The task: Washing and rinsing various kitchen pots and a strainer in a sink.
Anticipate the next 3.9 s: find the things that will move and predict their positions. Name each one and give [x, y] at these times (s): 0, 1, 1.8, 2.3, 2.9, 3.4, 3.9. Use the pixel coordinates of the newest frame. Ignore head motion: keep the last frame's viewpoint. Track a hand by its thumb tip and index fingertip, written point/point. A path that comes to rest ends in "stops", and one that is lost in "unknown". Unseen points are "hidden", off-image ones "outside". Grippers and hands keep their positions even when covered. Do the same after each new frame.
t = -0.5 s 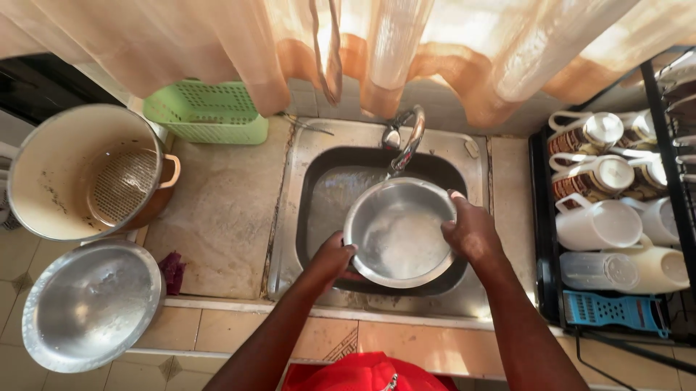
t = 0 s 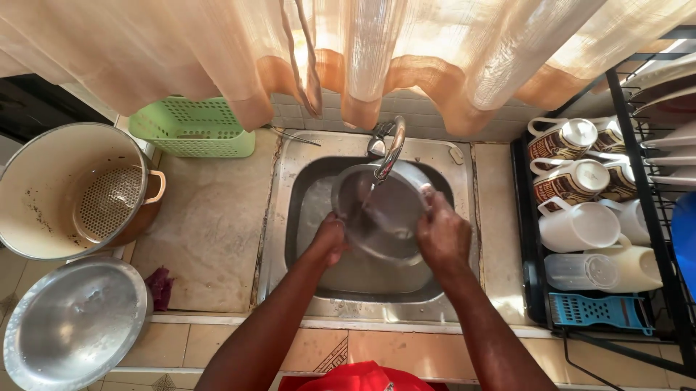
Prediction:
small silver metal pot: [383, 212] [347, 203] [347, 218] [343, 209] [354, 223] [356, 208] [372, 199]
left hand: [343, 216]/[342, 211] [380, 254]/[378, 220] [321, 232]/[334, 191] [326, 226]/[349, 194] [328, 218]/[348, 186] [329, 216]/[342, 184] [337, 216]/[353, 186]
right hand: [425, 214]/[425, 198] [361, 211]/[362, 202] [383, 223]/[405, 191] [360, 227]/[347, 215] [370, 231]/[359, 225] [353, 248]/[345, 243] [348, 243]/[339, 234]

